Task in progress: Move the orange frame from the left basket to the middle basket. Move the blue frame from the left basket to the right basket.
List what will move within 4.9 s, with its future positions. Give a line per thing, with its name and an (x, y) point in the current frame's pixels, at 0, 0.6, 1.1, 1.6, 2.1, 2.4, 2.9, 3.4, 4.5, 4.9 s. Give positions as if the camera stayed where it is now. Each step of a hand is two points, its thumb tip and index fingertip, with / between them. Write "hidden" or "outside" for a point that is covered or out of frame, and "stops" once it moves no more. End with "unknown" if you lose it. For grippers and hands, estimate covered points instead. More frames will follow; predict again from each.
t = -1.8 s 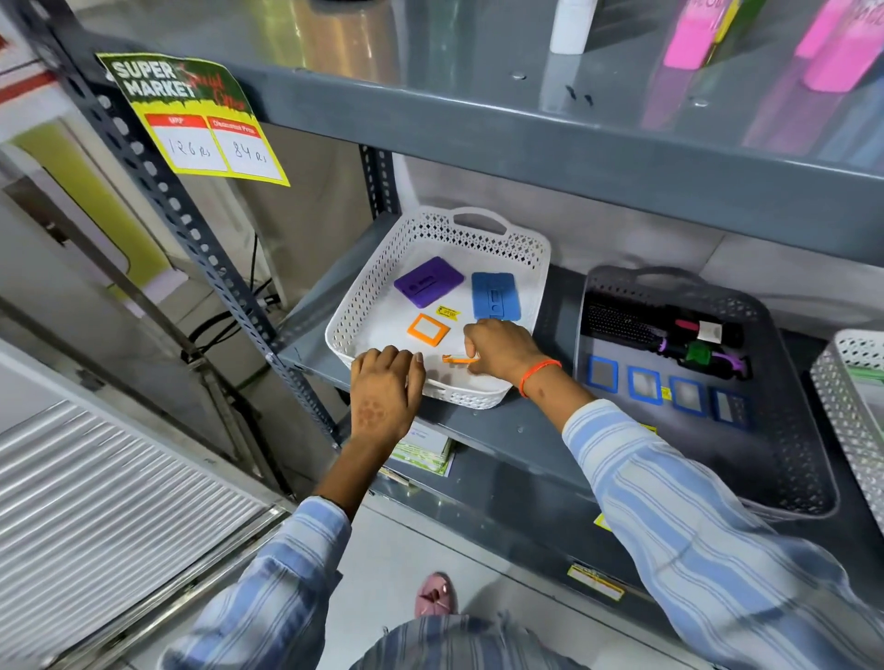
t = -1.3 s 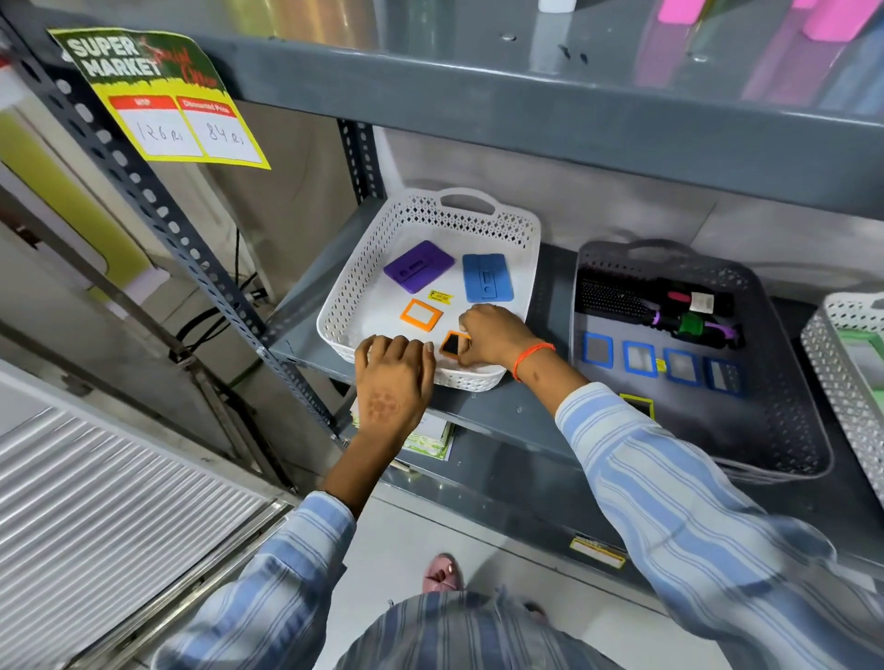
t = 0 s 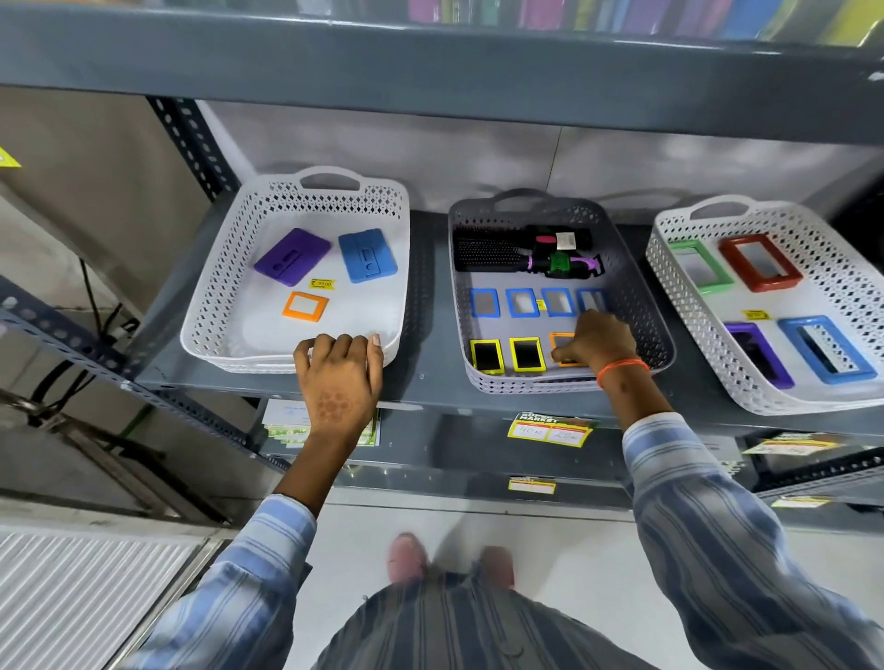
small orange frame: (305, 305) (305, 305) (297, 306) (299, 320) (486, 281) (590, 331) (601, 348) stops
large blue frame: (367, 254) (367, 254) (367, 254) (367, 254) (367, 254) (367, 254) (367, 254) (367, 254) (345, 284) (336, 266)
left hand: (369, 341)/(356, 359) (260, 332)/(265, 363) (254, 336)/(263, 357) (255, 335)/(263, 355) (382, 319)/(373, 335) (400, 329)/(386, 353) (399, 331)/(384, 353) (338, 319)/(323, 352) (283, 321)/(289, 357) (292, 322)/(293, 354)
right hand: (552, 356)/(583, 337) (376, 288)/(399, 268) (300, 312)/(304, 286) (302, 337)/(313, 305) (475, 290)/(496, 279) (587, 336)/(602, 318) (597, 345)/(610, 323) (435, 275)/(442, 255) (352, 272)/(361, 264) (328, 296)/(355, 265)

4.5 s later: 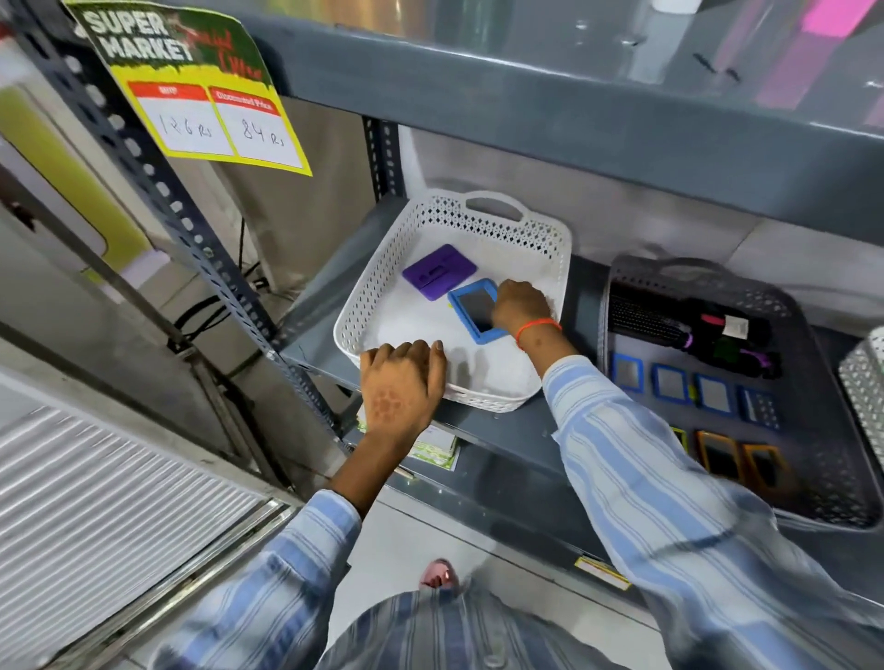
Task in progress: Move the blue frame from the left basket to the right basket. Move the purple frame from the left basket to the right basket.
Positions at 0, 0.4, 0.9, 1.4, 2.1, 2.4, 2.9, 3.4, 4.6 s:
large blue frame: (479, 309) (480, 292) (712, 331) outside outside outside stops
purple frame: (439, 271) (439, 271) (439, 271) (439, 271) (439, 271) (439, 271) (439, 271) (433, 274) (481, 281)
left hand: (435, 344)/(426, 378) (442, 346)/(430, 375) (690, 433)/(661, 423) (790, 486)/(719, 486) (794, 488)/(722, 501) (758, 449)/(692, 457) (494, 344)/(470, 356) (423, 345)/(410, 375) (470, 355)/(455, 371)
right hand: (496, 303)/(504, 296) (472, 324)/(503, 298) (723, 379)/(767, 376) outside outside outside (573, 292)/(596, 271) (457, 274)/(438, 248) (481, 312)/(513, 285)

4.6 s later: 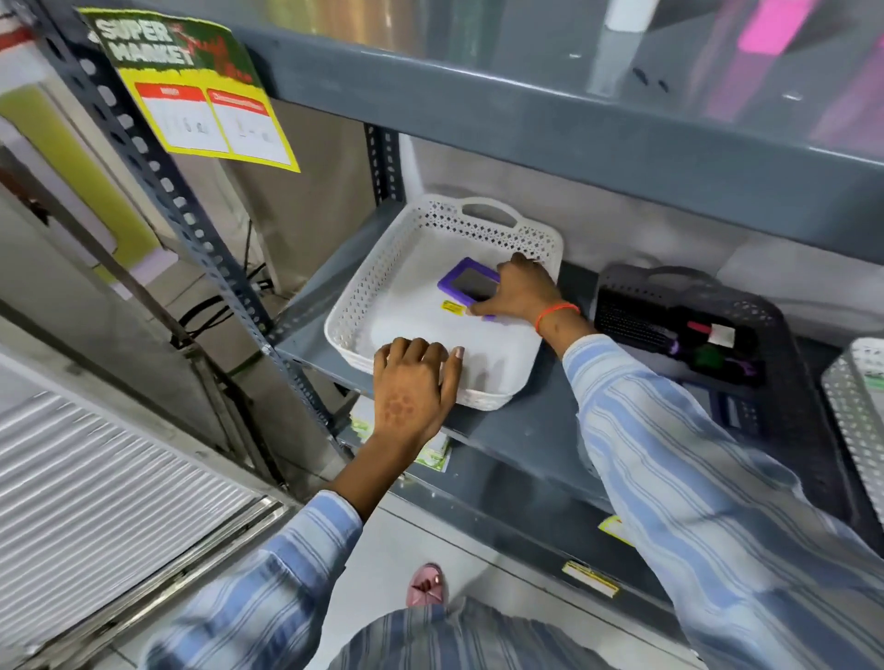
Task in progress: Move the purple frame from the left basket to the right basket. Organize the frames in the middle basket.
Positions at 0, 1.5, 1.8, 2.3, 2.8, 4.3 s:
small orange frame: (707, 462) (707, 462) (707, 462) (707, 462) (700, 460) (720, 478)
small orange frame: (744, 471) (744, 471) (744, 471) (736, 471) (757, 491) (738, 472)
purple frame: (471, 283) outside outside stops
left hand: (453, 352)/(440, 367) (754, 481)/(707, 475) (711, 453)/(666, 456) (667, 445)/(628, 451) (667, 444)/(630, 441) (664, 449)/(628, 466)
right hand: (468, 313)/(502, 287) outside (843, 450)/(872, 425) (758, 477)/(731, 443) (713, 476)/(698, 440) (761, 465)/(742, 453)

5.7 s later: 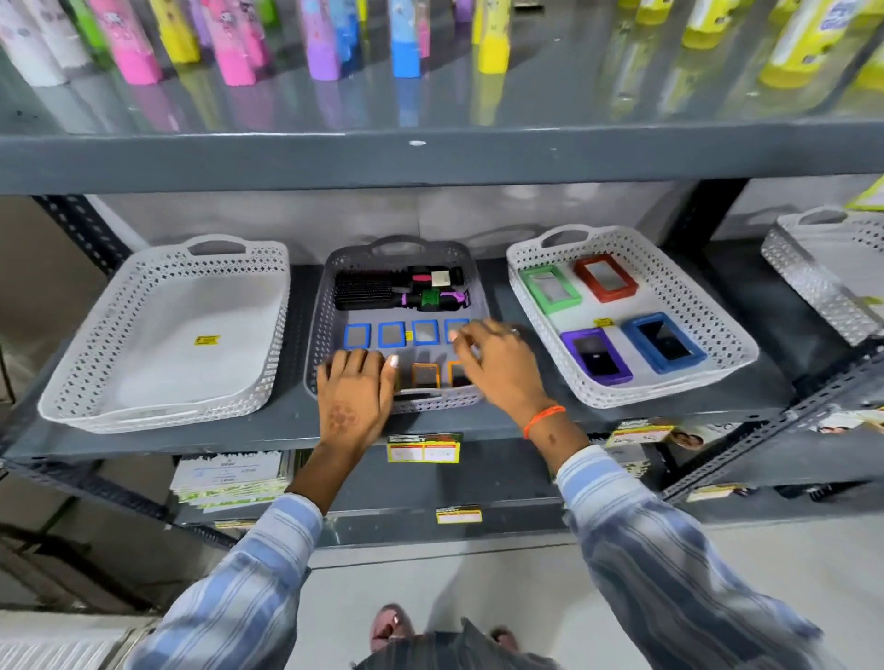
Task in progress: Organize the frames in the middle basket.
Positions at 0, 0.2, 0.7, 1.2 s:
left hand: (400, 358)/(386, 372) (533, 357)/(513, 359) (597, 385)/(586, 383) (588, 385)/(579, 385)
right hand: (472, 332)/(478, 338) (627, 328)/(625, 332) (671, 352)/(675, 389) (659, 353)/(663, 388)

